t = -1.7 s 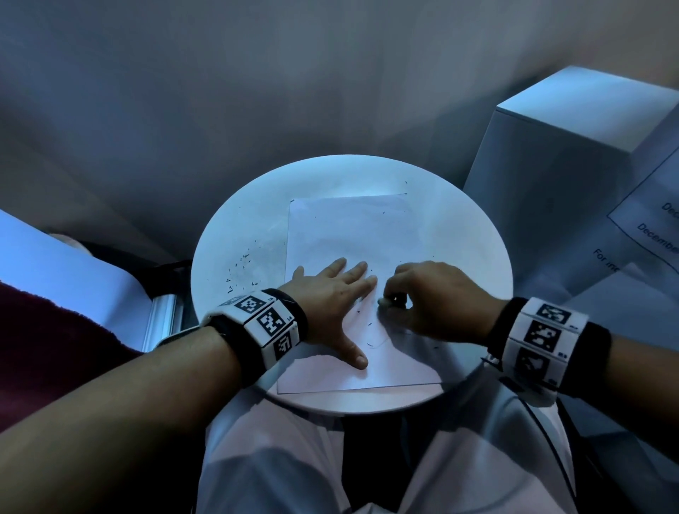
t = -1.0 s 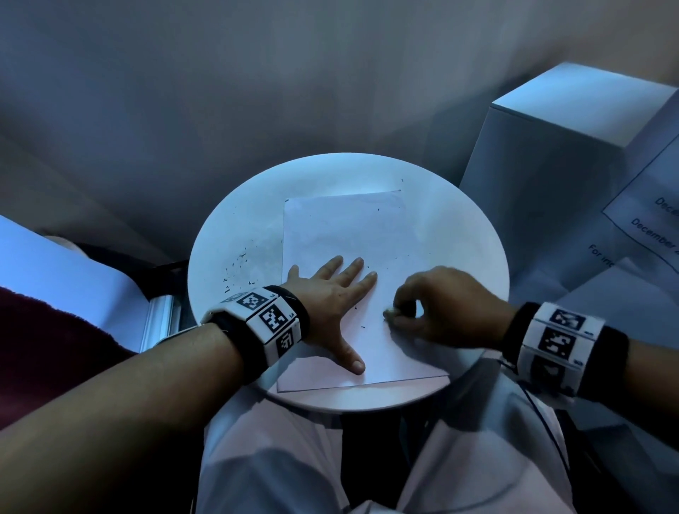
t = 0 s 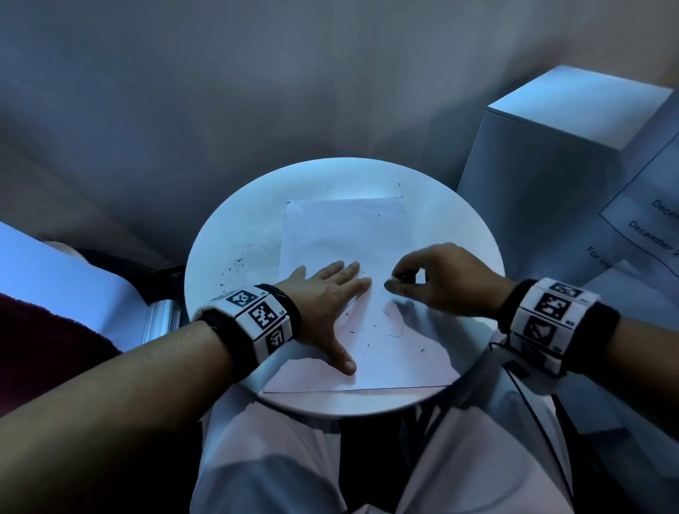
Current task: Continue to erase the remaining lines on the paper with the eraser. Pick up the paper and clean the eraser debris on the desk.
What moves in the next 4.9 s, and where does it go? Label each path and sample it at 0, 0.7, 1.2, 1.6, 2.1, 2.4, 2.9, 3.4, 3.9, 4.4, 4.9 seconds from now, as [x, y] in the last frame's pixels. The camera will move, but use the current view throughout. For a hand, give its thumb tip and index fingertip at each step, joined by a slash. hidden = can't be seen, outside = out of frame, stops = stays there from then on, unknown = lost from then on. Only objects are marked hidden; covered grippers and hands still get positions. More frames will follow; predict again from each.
small gray eraser: [392, 282] [379, 294] [389, 299] [383, 285] [404, 286] [401, 301] [396, 326] [388, 330] [381, 335] [399, 305] [442, 265]
left hand: [353, 370]/[366, 275] [374, 364]/[381, 272] [374, 362]/[380, 271] [375, 363]/[380, 271] [384, 357]/[383, 276] [389, 362]/[396, 274] [390, 360]/[396, 271] [389, 365]/[396, 272] [390, 366]/[396, 273] [393, 364]/[395, 271] [390, 364]/[389, 269]
right hand: [389, 286]/[397, 288] [380, 300]/[390, 303] [388, 301]/[399, 302] [384, 288]/[395, 291] [402, 292]/[410, 291] [400, 334]/[411, 345] [397, 328]/[412, 331] [391, 325]/[415, 329] [394, 346]/[414, 347] [398, 311]/[416, 311] [431, 262]/[443, 262]

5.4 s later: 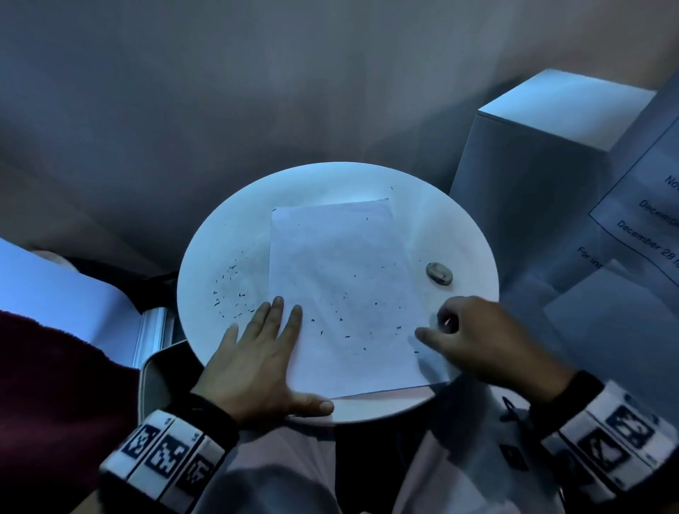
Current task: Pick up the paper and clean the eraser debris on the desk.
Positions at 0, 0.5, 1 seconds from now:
white sheet of paper: [346, 294] [342, 284] [362, 197]
left hand: [333, 407]/[297, 302] [339, 393]/[297, 307] [302, 406]/[277, 327]
right hand: [414, 331]/[441, 336] [419, 318]/[422, 341] [448, 204]/[436, 210]

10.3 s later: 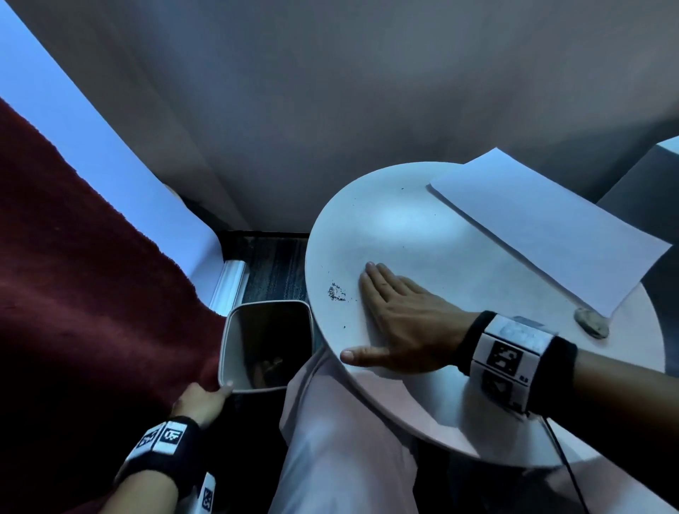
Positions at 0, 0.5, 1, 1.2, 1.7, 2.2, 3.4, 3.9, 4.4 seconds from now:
small square trash bin: hidden hidden [260, 328] [266, 328] [259, 322] [262, 325] hidden hidden [287, 357]

